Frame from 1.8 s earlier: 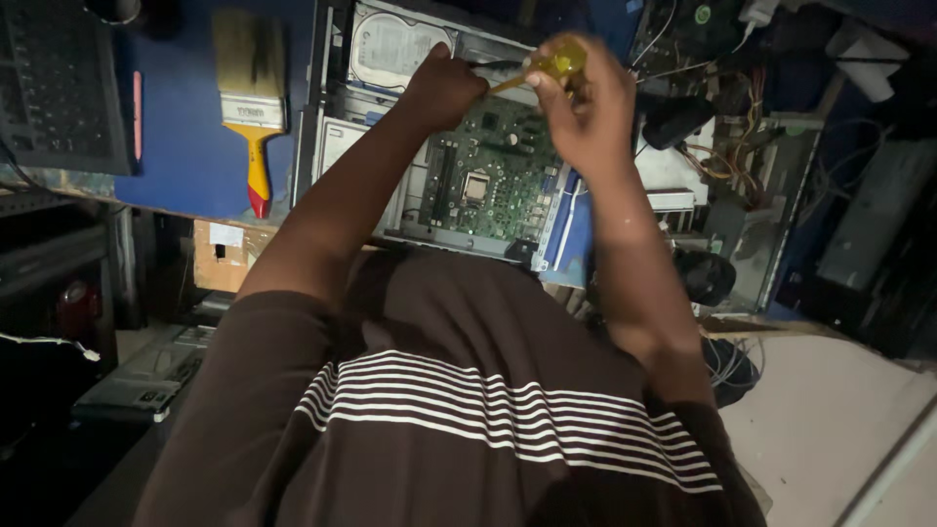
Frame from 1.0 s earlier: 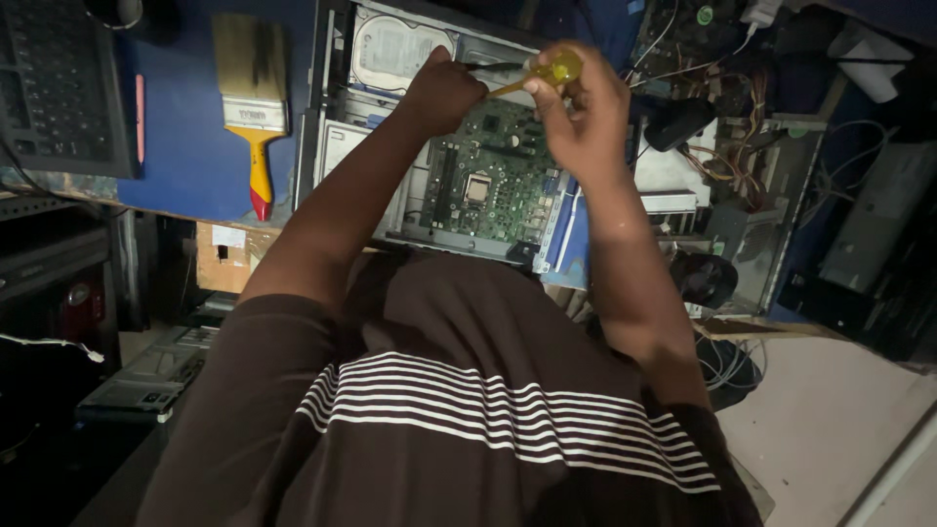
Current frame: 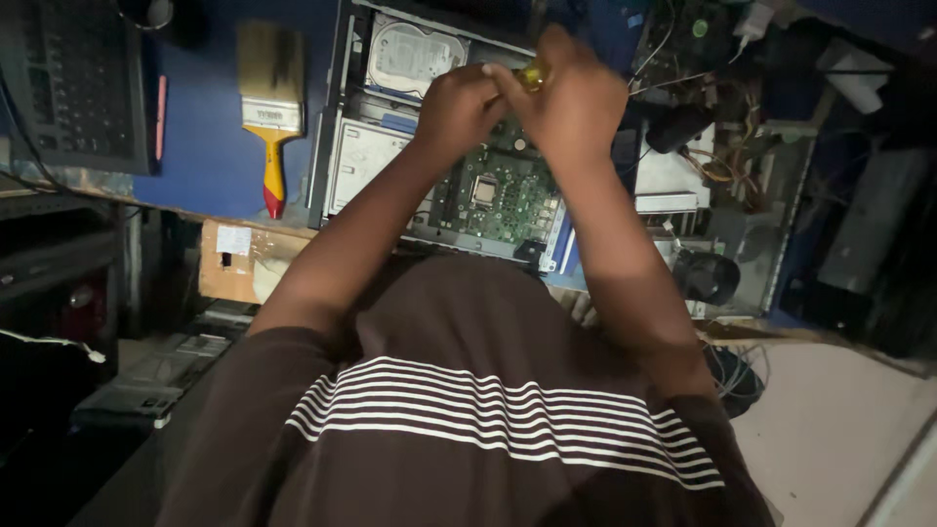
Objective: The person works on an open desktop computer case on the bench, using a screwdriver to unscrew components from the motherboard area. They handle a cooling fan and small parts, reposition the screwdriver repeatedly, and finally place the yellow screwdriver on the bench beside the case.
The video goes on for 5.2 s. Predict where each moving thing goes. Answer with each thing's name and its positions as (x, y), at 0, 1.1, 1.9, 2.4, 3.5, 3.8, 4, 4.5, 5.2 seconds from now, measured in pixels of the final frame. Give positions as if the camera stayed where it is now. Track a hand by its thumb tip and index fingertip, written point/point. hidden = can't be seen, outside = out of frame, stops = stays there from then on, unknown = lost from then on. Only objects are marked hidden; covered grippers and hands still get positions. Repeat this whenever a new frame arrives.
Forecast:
long yellow screwdriver: (530, 76) (474, 20) (475, 46) hidden (462, 205) (508, 178) (511, 176) (502, 186) (460, 207)
left hand: (508, 80)/(508, 64) (501, 31)/outside (491, 52)/outside (471, 37)/outside (426, 182)/(428, 168) outside unknown
right hand: (493, 47)/(544, 33) outside/(529, 13) (498, 35)/(493, 20) (481, 45)/(474, 10) (456, 241)/(467, 256) (492, 243)/(497, 266) (492, 242)/(494, 263) (487, 255)/(491, 273) (465, 269)/(471, 282)

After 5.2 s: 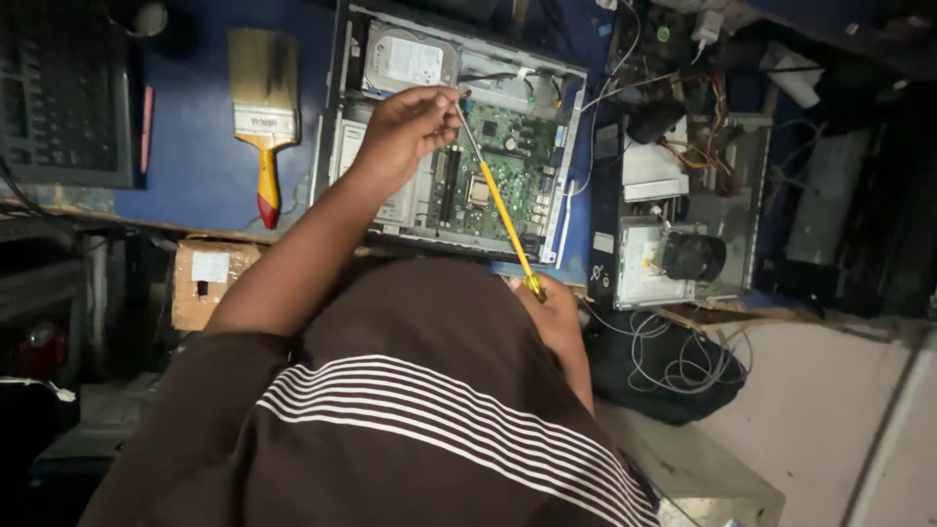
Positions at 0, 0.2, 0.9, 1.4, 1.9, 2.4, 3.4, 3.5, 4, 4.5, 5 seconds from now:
long yellow screwdriver: (505, 220) (503, 219) (504, 241) (564, 270) (551, 264) (517, 252) (487, 255) (482, 258) (459, 245) (485, 259) (475, 251)
left hand: (440, 103)/(454, 99) (440, 106)/(451, 101) (416, 140)/(433, 137) (419, 227)/(428, 219) (437, 217)/(460, 212) (435, 226)/(457, 225) (433, 236)/(449, 236) (439, 244)/(457, 239) (454, 256)/(461, 247) (469, 269)/(482, 247) (470, 265)/(477, 242)
right hand: (515, 283)/(520, 297) (516, 284)/(521, 300) (542, 294)/(537, 284) (679, 303)/(663, 296) (594, 295)/(603, 284) (532, 269)/(539, 256) (484, 266)/(497, 250) (469, 264)/(495, 252) (457, 276)/(456, 249) (456, 264)/(496, 260) (459, 261)/(475, 246)

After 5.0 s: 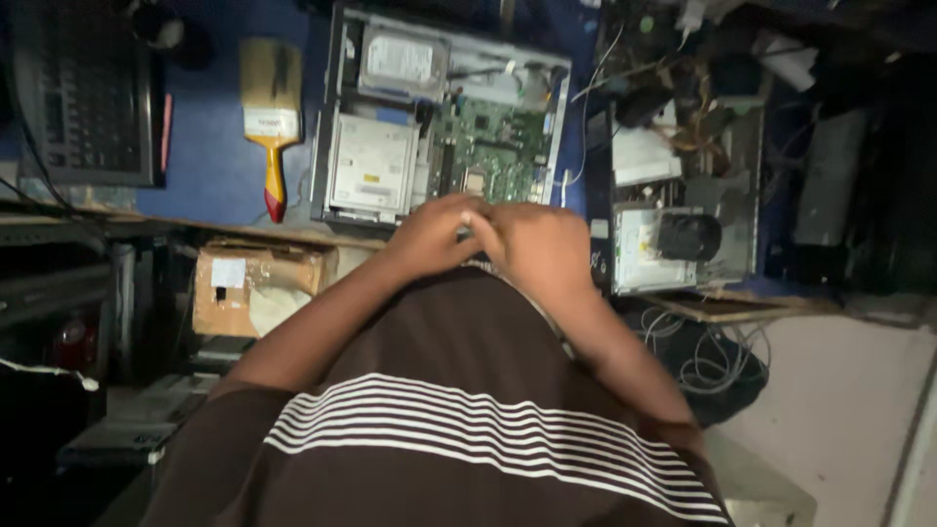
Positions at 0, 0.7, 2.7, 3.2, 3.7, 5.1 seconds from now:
long yellow screwdriver: (485, 220) hidden (570, 187) (562, 185) (556, 185) (558, 256)
right hand: (469, 223)/(484, 210) (500, 256)/(487, 221) (575, 249)/(577, 259) (572, 248)/(577, 260) (568, 248)/(574, 261) (594, 306)/(592, 309)

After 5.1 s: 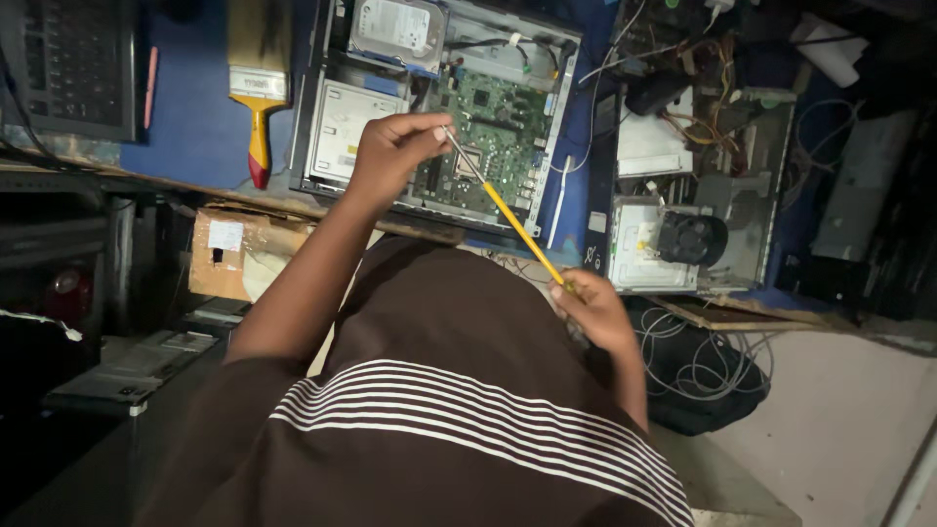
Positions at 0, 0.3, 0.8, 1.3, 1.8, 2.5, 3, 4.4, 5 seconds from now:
long yellow screwdriver: (524, 236) (555, 271) (613, 296) (595, 249) (586, 233) (576, 229) (565, 227) (558, 243) (570, 250)
left hand: (438, 135)/(447, 122) (431, 196)/(438, 189) (481, 253)/(497, 246) (498, 231)/(523, 230) (498, 224)/(522, 228) (493, 224)/(518, 225) (493, 226)/(519, 225) (530, 246)/(539, 238) (537, 254)/(543, 241)
right hand: (556, 291)/(555, 294) (680, 316)/(645, 305) (680, 333)/(691, 324) (621, 269)/(634, 255) (610, 251)/(622, 239) (589, 244)/(597, 233) (573, 242)/(585, 228) (533, 237)/(576, 239) (546, 238)/(583, 247)

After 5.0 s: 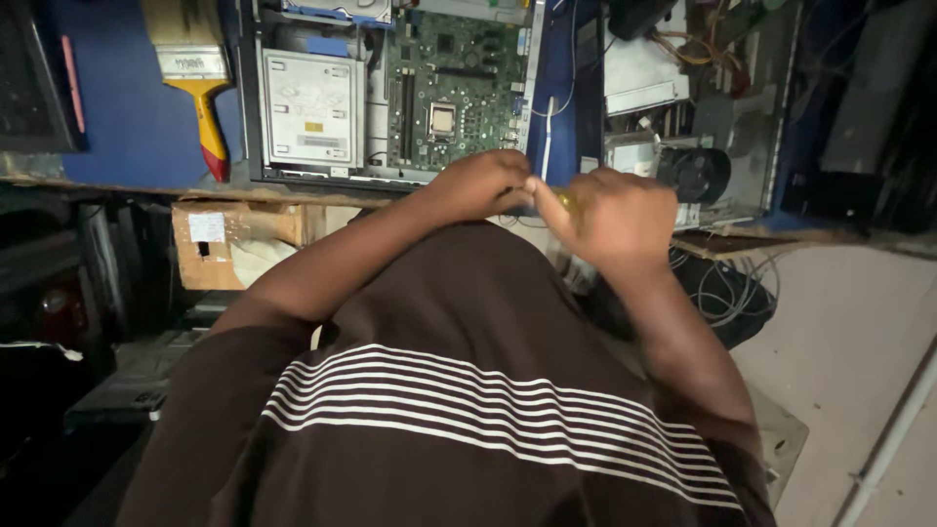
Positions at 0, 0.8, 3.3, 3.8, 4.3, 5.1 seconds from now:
long yellow screwdriver: (561, 199) (533, 196) (543, 158) (528, 167) (476, 190) (463, 188)
right hand: (533, 192)/(574, 196) (550, 229)/(555, 213) (528, 218)/(527, 218) (520, 231)/(518, 229) (498, 246)/(493, 237) (486, 243)/(482, 238)

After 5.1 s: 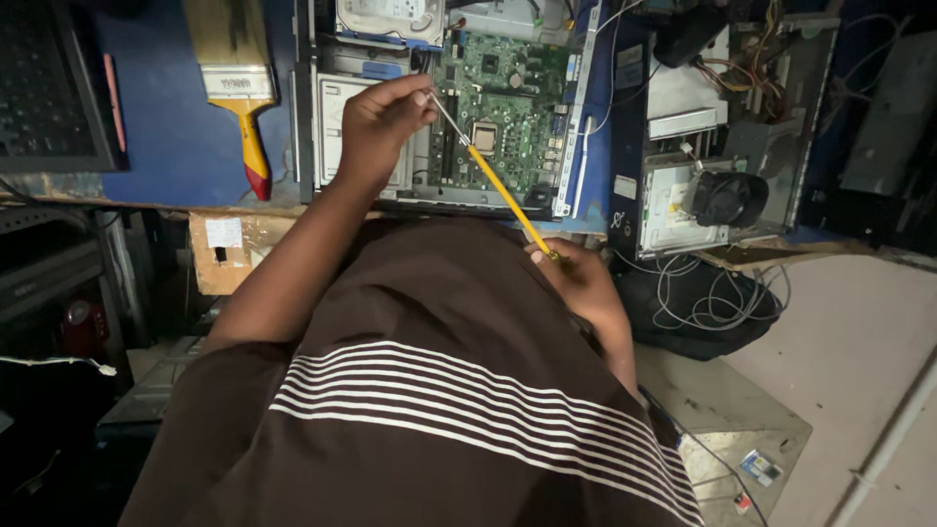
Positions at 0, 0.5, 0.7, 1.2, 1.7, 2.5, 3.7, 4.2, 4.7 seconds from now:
long yellow screwdriver: (511, 202) (510, 202) (510, 202) (523, 221) (573, 215) (599, 72) outside outside outside
left hand: (418, 97)/(426, 80) (420, 91)/(428, 76) (423, 97)/(431, 79) (427, 110)/(441, 94) (428, 164)/(437, 153) (497, 104)/(516, 90) (528, 87)/(563, 66) (522, 89)/(560, 63) (593, 36)/(594, 9)
right hand: (534, 258)/(528, 252) (536, 258)/(529, 251) (541, 260)/(531, 251) (556, 270)/(541, 260) (713, 245)/(677, 252) (637, 74)/(654, 51) outside outside outside

